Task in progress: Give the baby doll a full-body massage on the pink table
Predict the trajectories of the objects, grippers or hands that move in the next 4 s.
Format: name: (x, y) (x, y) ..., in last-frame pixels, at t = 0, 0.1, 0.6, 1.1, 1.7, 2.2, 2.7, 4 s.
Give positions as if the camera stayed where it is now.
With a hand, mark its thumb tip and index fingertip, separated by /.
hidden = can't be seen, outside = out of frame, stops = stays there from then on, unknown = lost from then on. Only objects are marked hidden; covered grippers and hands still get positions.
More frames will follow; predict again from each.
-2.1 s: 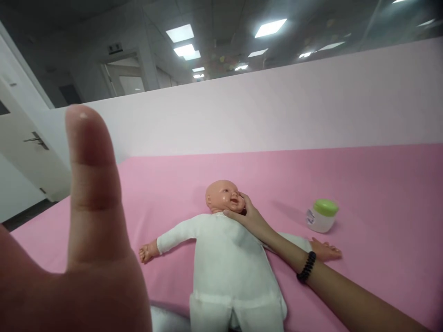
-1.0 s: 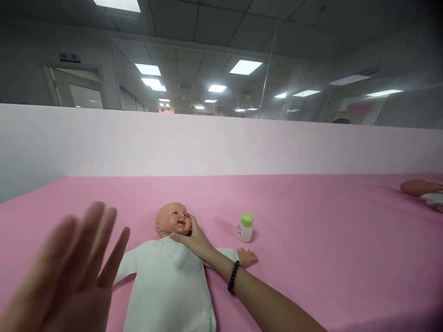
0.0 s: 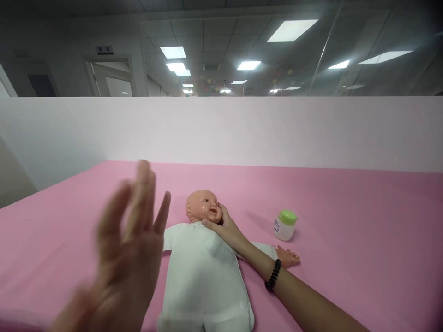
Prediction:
baby doll in white onesie: (204, 265) (202, 265) (204, 260) (205, 254) (207, 258) stops
left hand: (121, 231)/(115, 180) (179, 203)/(172, 179) (200, 196)/(188, 192) (205, 197)/(191, 190) (204, 200)/(192, 192) stops
right hand: (203, 219)/(212, 202) (203, 219)/(212, 202) (211, 217)/(214, 196) (215, 207)/(217, 194) (216, 205)/(216, 193) (214, 218)/(213, 206) (210, 223)/(208, 205) (220, 211)/(223, 207)

